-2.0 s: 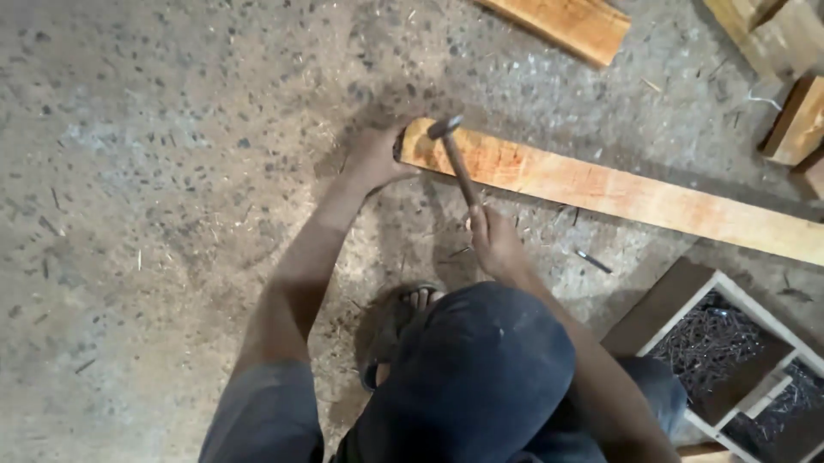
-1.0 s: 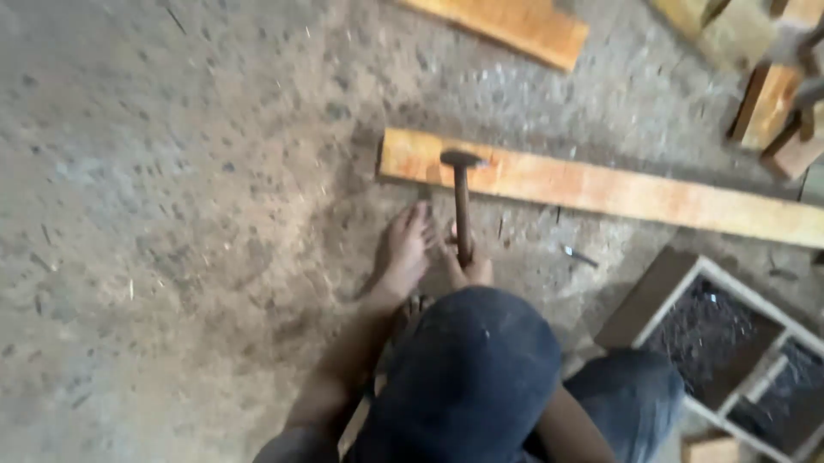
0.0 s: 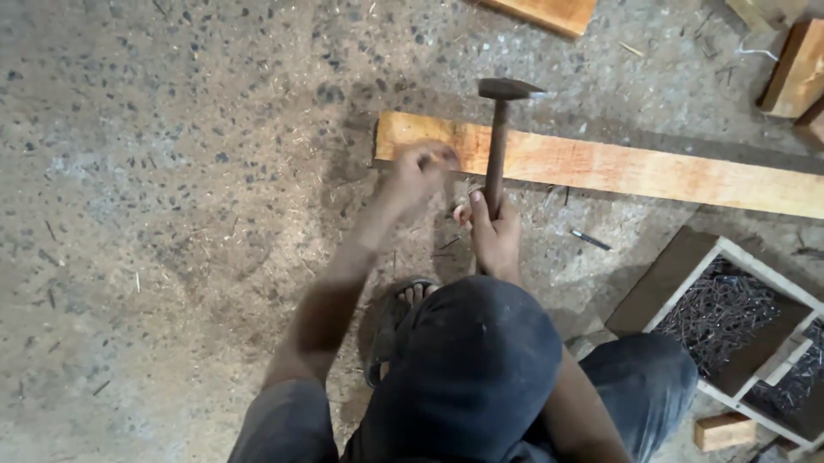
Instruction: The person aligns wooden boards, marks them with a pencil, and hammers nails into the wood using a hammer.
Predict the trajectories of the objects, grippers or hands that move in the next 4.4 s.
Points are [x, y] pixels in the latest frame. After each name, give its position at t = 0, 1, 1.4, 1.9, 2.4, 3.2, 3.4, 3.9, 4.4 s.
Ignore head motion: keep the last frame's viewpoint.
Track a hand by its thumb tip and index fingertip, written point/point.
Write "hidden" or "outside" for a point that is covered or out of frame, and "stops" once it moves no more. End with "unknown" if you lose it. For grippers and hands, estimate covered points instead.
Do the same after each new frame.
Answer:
hammer with wooden handle: [497, 152] [521, 166] [506, 179] [476, 179] [486, 156] [461, 199] [518, 146] [477, 194] [464, 190]
long pale wooden plank: [628, 170] [643, 162] [644, 174] [625, 181] [625, 181] [630, 185] [626, 185] [639, 181] [624, 190]
handful of nails: hidden hidden hidden [450, 211] hidden hidden hidden hidden [444, 228]
left hand: [448, 162]/[453, 153] [423, 105]/[424, 111] [399, 102]/[400, 124] [434, 183]/[445, 194] [436, 183]/[435, 177] [378, 119]/[376, 115] [375, 117]/[369, 110] [377, 115]/[372, 111] [426, 195]/[439, 197]
right hand: [476, 195]/[471, 201] [497, 212]/[489, 200] [488, 205]/[481, 211] [457, 229]/[465, 227] [460, 205]/[460, 212] [490, 239]/[488, 228] [505, 216]/[493, 242] [467, 242]/[464, 245] [449, 236]/[458, 235]

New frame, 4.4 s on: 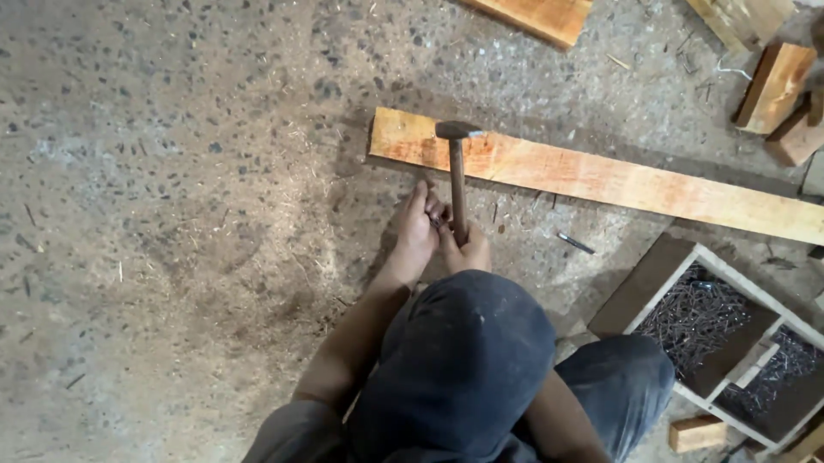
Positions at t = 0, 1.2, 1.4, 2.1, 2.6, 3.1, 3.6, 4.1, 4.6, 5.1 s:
hammer with wooden handle: [457, 180] [458, 172] [446, 176] [446, 170] [509, 145] [511, 238] [488, 254] stops
long pale wooden plank: [615, 181] [615, 181] [615, 181] [618, 182] [628, 183] [618, 174] [618, 174] [618, 174] [628, 166] [629, 166]
dark pencil: [575, 243] [575, 243] [575, 243] [575, 243] [575, 243] [575, 243] [575, 243] [595, 239] [658, 207] [659, 206]
left hand: [420, 184]/[432, 186] [410, 142]/[414, 134] [410, 143]/[412, 134] [383, 101]/[379, 97] [392, 97]/[390, 96] [349, 135]/[340, 131] [344, 175]/[339, 174] [447, 208]/[441, 226] [526, 138]/[512, 145] [527, 138]/[513, 143]
right hand: [441, 225]/[450, 225] [473, 218]/[457, 225] [465, 215]/[455, 213] [464, 210]/[457, 219] [472, 228]/[466, 238] [453, 249]/[456, 241] [533, 258]/[539, 255] [584, 235]/[594, 234] [629, 192]/[626, 190] [632, 191]/[627, 190]

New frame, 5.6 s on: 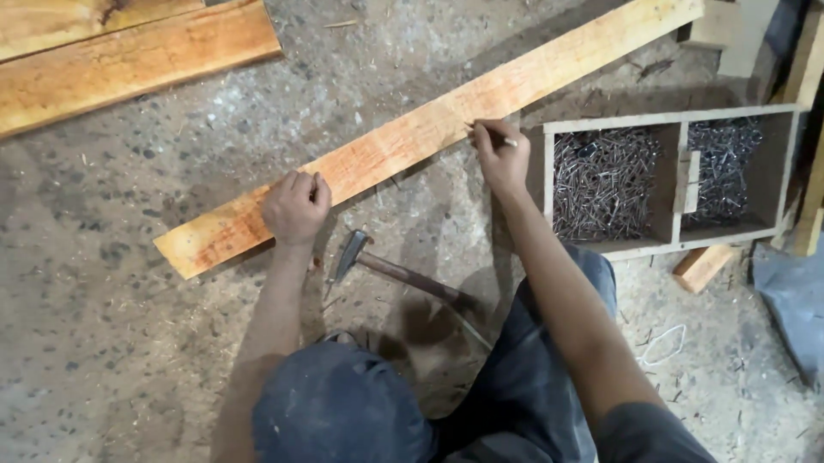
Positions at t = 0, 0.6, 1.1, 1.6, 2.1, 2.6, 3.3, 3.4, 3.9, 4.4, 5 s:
long pale wooden plank: [438, 123] [439, 109] [417, 174] outside outside stops
dark pencil: [497, 135] [510, 155] [483, 164] [390, 90] outside [290, 116] [372, 329] [385, 304] [386, 142] outside outside
short orange wooden plank: [131, 67] [131, 67] [131, 67] [131, 67] [68, 49] [172, 139] [227, 242] [231, 239] [164, 244] [179, 218] [179, 218]
left hand: [318, 174]/[311, 188] [333, 174]/[306, 162] [328, 269]/[294, 235] outside [318, 353]/[326, 349] [235, 352]/[231, 358] [224, 251]/[233, 264] [232, 248]/[238, 267] [254, 236]/[248, 239] [328, 85]/[319, 85] [346, 66]/[336, 85]
right hand: [478, 126]/[477, 124] [496, 137]/[487, 134] [504, 132]/[485, 131] outside [260, 66]/outside [341, 177]/[337, 174] [376, 317]/[354, 309] [385, 299]/[366, 283] [375, 178]/[365, 132] outside outside

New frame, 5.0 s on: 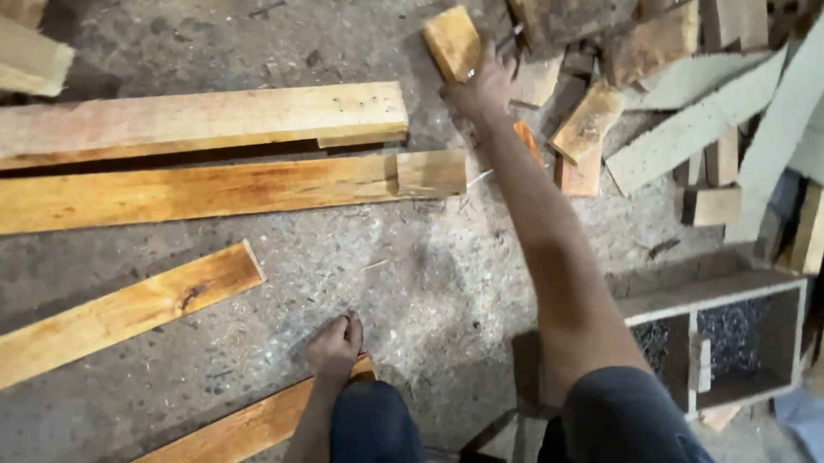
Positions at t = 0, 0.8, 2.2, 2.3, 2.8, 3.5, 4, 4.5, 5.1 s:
dark pencil: [509, 39] hidden [487, 364] [477, 373] [433, 384] [453, 385] stops
short orange wooden plank: [251, 428] [251, 428] outside outside outside outside stops
small yellow wooden block: [453, 42] [539, 155] outside stops
small dark brown wooden block: hidden hidden [439, 387] [428, 400] hidden hidden hidden hidden hidden
left hand: [354, 316]/[348, 330] [353, 326]/[345, 335] outside/[279, 434] [299, 457]/[274, 429] outside/[277, 453] outside outside [353, 430]/[351, 422] [353, 440]/[350, 429]
right hand: [449, 83]/[492, 26] [509, 182]/[573, 151] [455, 406]/[469, 361] [446, 422]/[454, 377] [411, 435]/[412, 401] outside outside outside outside

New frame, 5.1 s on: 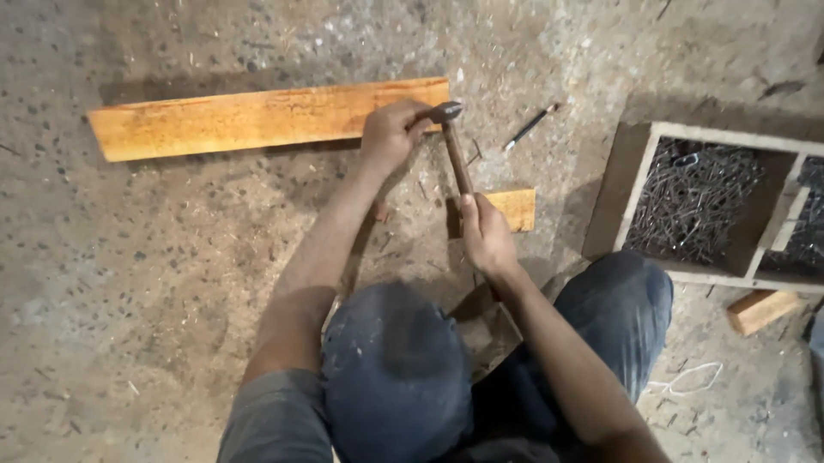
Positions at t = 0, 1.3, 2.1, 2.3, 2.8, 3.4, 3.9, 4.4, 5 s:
hammer with wooden handle: [458, 165] [516, 112] [516, 112] [516, 112] [516, 112] [516, 112] [516, 112] [482, 137] [520, 162]
short orange wooden plank: [273, 118] [288, 122] [290, 121] [288, 119] [290, 119] [298, 115] [287, 110] [254, 115] [252, 125]
left hand: [430, 117]/[428, 106] [378, 128]/[374, 132] [389, 143]/[378, 135] [387, 141]/[378, 135] [386, 143]/[378, 136] [405, 136]/[403, 66] [400, 131]/[394, 66] [395, 127]/[388, 64] [387, 110]/[390, 86]
right hand: [473, 198]/[467, 211] [438, 135]/[448, 107] [434, 133]/[445, 108] [436, 133]/[450, 105] [441, 129]/[446, 110] [442, 127]/[450, 104] [438, 124]/[443, 116] [477, 165]/[482, 168] [480, 199]/[467, 216]

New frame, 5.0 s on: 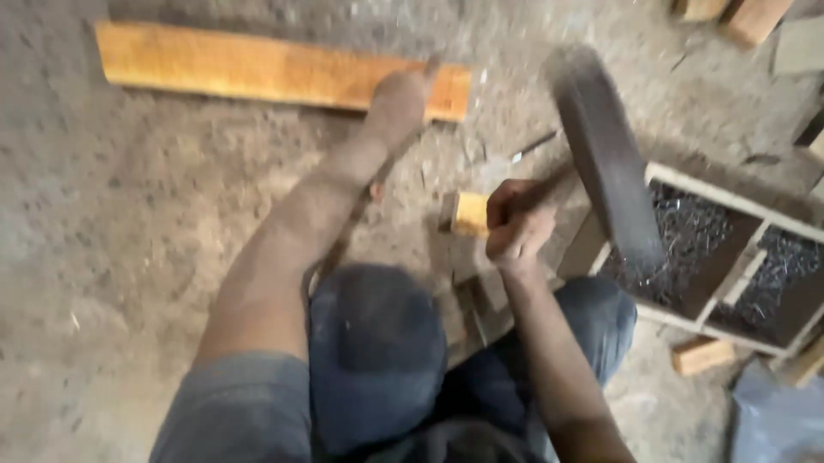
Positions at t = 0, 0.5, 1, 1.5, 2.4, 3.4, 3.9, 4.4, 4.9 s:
hammer with wooden handle: [573, 174] [479, 169] [463, 176] [472, 165] [469, 143] [483, 178] [478, 166] [510, 162] [464, 137]
short orange wooden plank: [283, 72] [286, 83] [304, 90] [304, 90] [304, 90] [315, 92] [314, 94] [307, 87] [311, 93]
left hand: [425, 91]/[432, 67] [440, 75]/[438, 60] [427, 166]/[440, 167] [425, 159]/[441, 165] [432, 86]/[431, 78] [411, 122]/[404, 55] [407, 126]/[408, 65] [410, 113]/[404, 82] [400, 132]/[403, 59]
right hand: [523, 203]/[498, 217] [479, 197]/[470, 219] [437, 216]/[442, 206] [445, 204]/[449, 205] [478, 184]/[470, 202] [494, 196]/[517, 183] [498, 207]/[493, 217] [490, 198]/[483, 198] [473, 170]/[466, 195]

